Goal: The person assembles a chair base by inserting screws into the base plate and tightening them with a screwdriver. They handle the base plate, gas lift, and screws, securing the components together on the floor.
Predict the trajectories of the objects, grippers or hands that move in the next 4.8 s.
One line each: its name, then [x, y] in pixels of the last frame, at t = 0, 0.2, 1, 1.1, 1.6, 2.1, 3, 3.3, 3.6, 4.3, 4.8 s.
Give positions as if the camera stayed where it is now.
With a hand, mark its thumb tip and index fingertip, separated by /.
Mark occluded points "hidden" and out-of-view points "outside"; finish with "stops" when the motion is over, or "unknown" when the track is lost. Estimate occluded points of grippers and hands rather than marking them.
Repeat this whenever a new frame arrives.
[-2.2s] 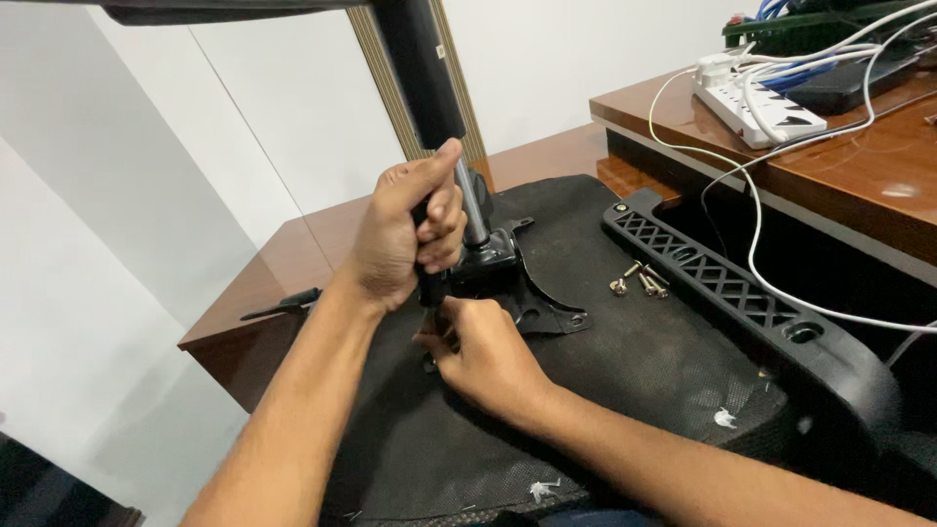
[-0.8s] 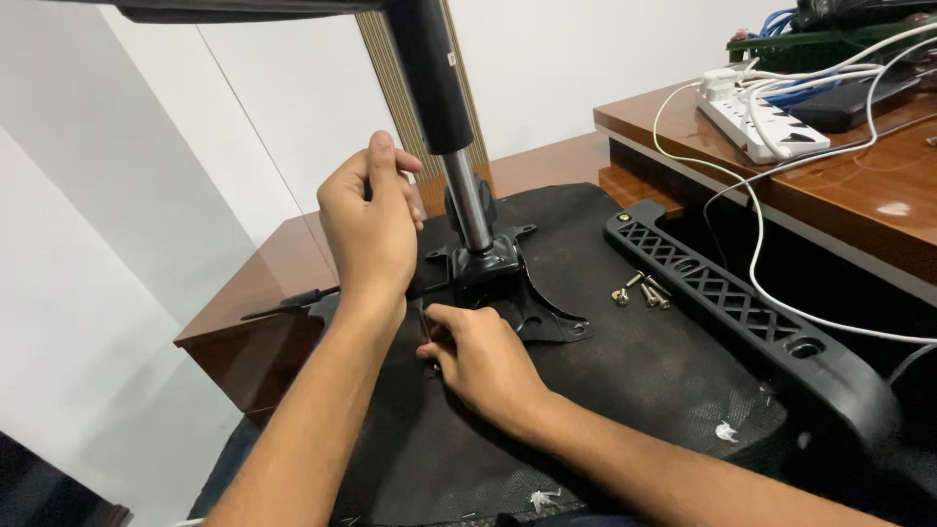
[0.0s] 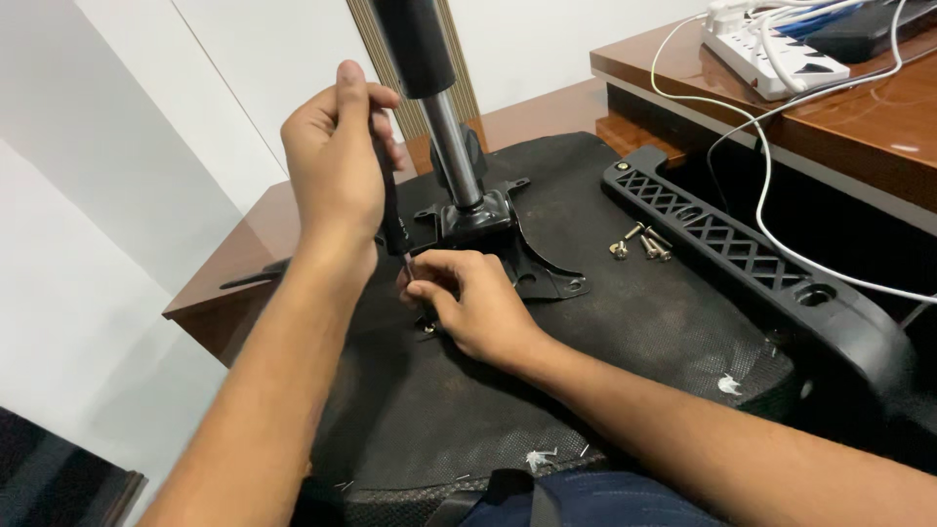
black-handled screwdriver: [392, 220] [391, 226] [419, 188] [427, 182] [434, 201] [445, 211] [476, 216] [475, 217] [475, 216] [479, 215] [504, 191]
metal screw: hidden hidden hidden hidden hidden hidden [648, 238] [641, 236] [627, 217] [576, 273] [562, 273]
left hand: [347, 61]/[393, 115] [338, 64]/[371, 135] [380, 152]/[443, 193] [403, 155]/[450, 180] [432, 219]/[451, 208] [441, 241]/[450, 224] [467, 249]/[474, 237] [466, 250]/[474, 239] [464, 249]/[471, 239] [467, 250]/[475, 240] [502, 204]/[495, 218]
right hand: [414, 286]/[410, 286] [410, 292]/[414, 288] [425, 277]/[429, 274] [428, 276]/[423, 272] [556, 186]/[566, 177] [650, 232]/[647, 213] [662, 228]/[652, 221] [657, 229]/[649, 221] [624, 204]/[624, 185] [577, 269]/[573, 252] [568, 273]/[572, 264]

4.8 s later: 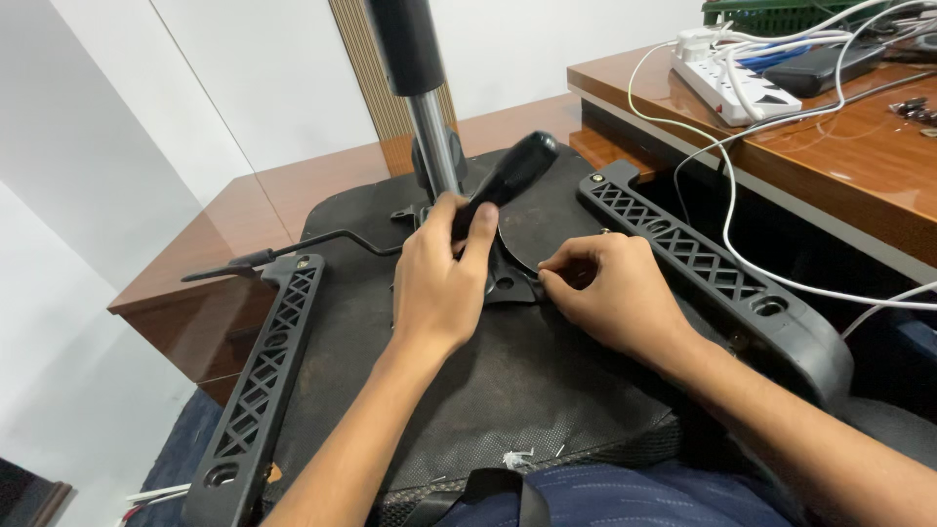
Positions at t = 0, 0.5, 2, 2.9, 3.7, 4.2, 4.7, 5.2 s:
black-handled screwdriver: [490, 195] [452, 188] [458, 199] [459, 196] [461, 197] stops
left hand: [489, 207]/[478, 221] [447, 202]/[450, 228] [452, 211]/[453, 235] [453, 210]/[452, 233] [455, 211]/[455, 238] [456, 213]/[457, 235] stops
right hand: [547, 278]/[550, 270] [543, 264]/[561, 278] [551, 277]/[541, 262] [555, 278]/[540, 263] [557, 281]/[538, 265] [571, 250]/[557, 245] [546, 281]/[551, 273] [550, 279]/[537, 268]

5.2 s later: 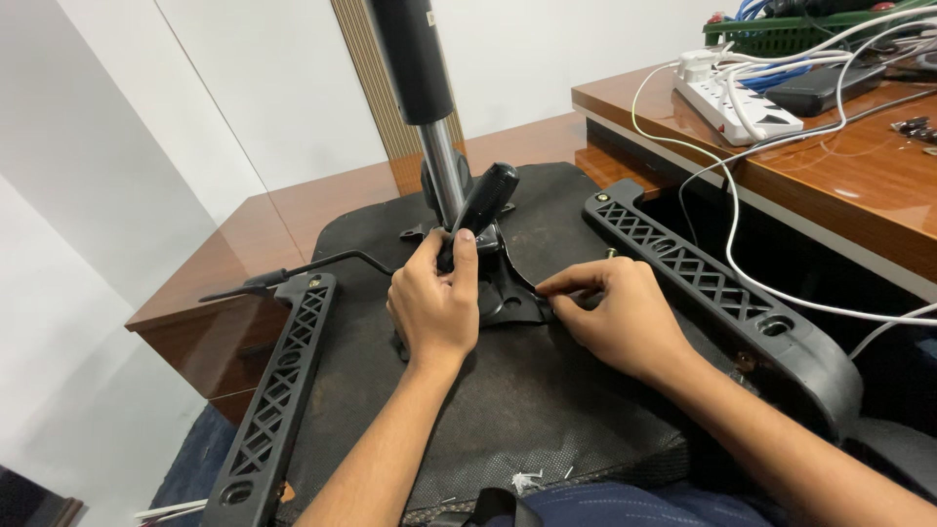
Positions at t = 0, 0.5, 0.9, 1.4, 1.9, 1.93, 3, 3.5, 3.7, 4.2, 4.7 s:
black-handled screwdriver: [474, 218] [474, 219] [475, 218] [475, 217] [476, 216] [477, 216] [525, 173] [533, 184] [535, 189] [548, 186] [536, 193]
left hand: [468, 234]/[468, 254] [468, 233]/[468, 256] [466, 233]/[469, 257] [468, 232]/[468, 253] [467, 233]/[468, 261] [468, 233]/[468, 260] [521, 193]/[548, 178] [530, 211]/[553, 191] [534, 214]/[558, 203] [565, 244]/[550, 229] [553, 242]/[547, 228]
right hand: [554, 297]/[542, 286] [531, 307]/[581, 304] [551, 302]/[538, 291] [549, 268]/[566, 276] [548, 304]/[556, 296] [546, 304]/[560, 299] [553, 273]/[550, 260] [553, 284]/[550, 276] [553, 286]/[544, 274] [562, 287]/[547, 266] [549, 285]/[547, 276]

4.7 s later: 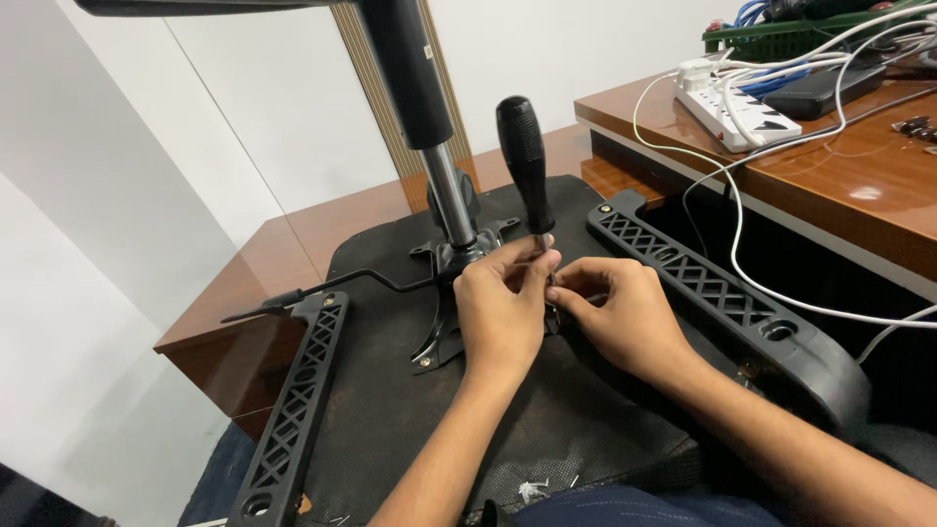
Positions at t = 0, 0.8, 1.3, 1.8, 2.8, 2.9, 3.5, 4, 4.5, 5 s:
black-handled screwdriver: [536, 205] [537, 215] [529, 209] [544, 210] [590, 211] [599, 210] [591, 215] [544, 204] [539, 206] [524, 207]
left hand: [555, 250]/[549, 237] [565, 255]/[550, 249] [549, 254]/[555, 252] [562, 259]/[547, 247] [572, 274]/[570, 267] [570, 273]/[571, 266] [567, 285]/[559, 275] [552, 275]/[547, 266] [557, 281]/[551, 261] [552, 274]/[554, 259]
right hand: [555, 292]/[553, 283] [556, 292]/[560, 289] [558, 288]/[550, 273] [557, 290]/[565, 284] [568, 295]/[567, 278] [564, 293]/[567, 282] [562, 295]/[563, 285] [568, 312]/[559, 282] [560, 303]/[560, 286] [549, 298]/[565, 297]

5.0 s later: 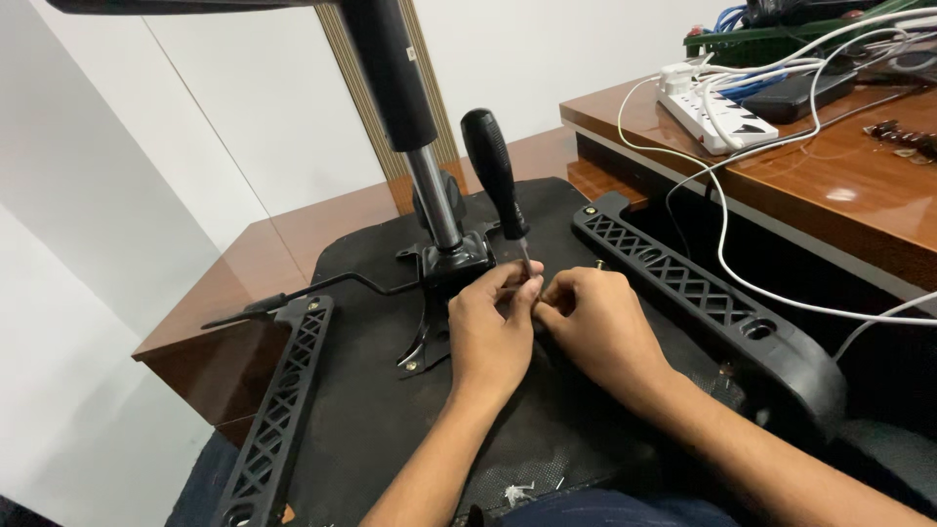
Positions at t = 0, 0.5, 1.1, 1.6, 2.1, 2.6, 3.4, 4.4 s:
black-handled screwdriver: [508, 212] [518, 220] [536, 221] [504, 217] [530, 221] [514, 218] [562, 223] [510, 217]
left hand: [536, 278]/[538, 264] [530, 287]/[541, 273] [546, 283]/[544, 273] [530, 281]/[538, 274] [544, 284]/[542, 277] [532, 281]/[548, 268] [550, 289]/[558, 281] [550, 284]/[546, 285]
right hand: [533, 302]/[549, 302] [530, 298]/[528, 263] [546, 305]/[545, 284] [534, 307]/[545, 271] [538, 304]/[551, 281] [536, 310]/[551, 272] [541, 303]/[560, 280] [542, 306]/[561, 274]

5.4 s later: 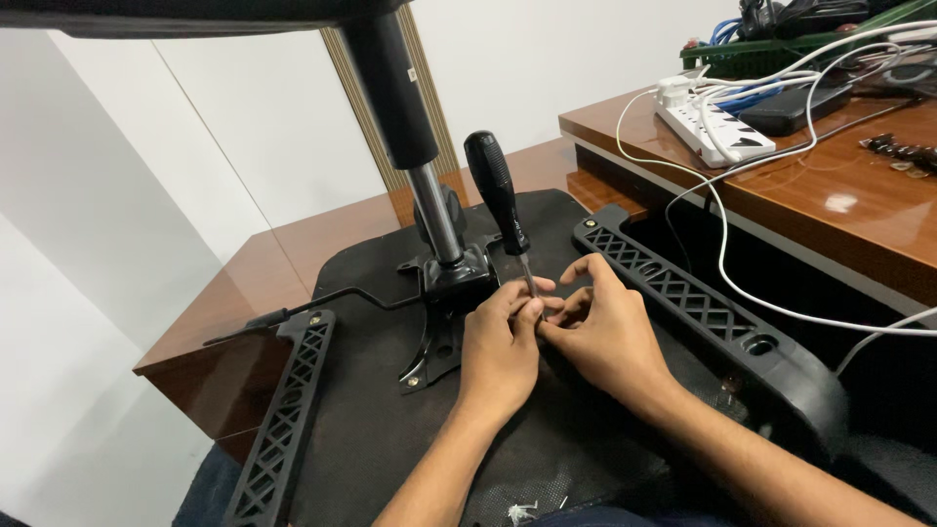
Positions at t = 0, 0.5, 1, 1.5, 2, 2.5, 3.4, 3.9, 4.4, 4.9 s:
black-handled screwdriver: [509, 228] [509, 226] [538, 228] [534, 226] [609, 253] [575, 239] [514, 235] [524, 232] [523, 225] [517, 232]
left hand: [537, 299]/[551, 287] [550, 297]/[547, 283] [549, 299]/[548, 284] [541, 297]/[554, 286] [574, 306]/[566, 298] [558, 299]/[559, 294] [552, 297]/[539, 280] [541, 296]/[554, 273] [543, 298]/[552, 282] [542, 294]/[541, 286]

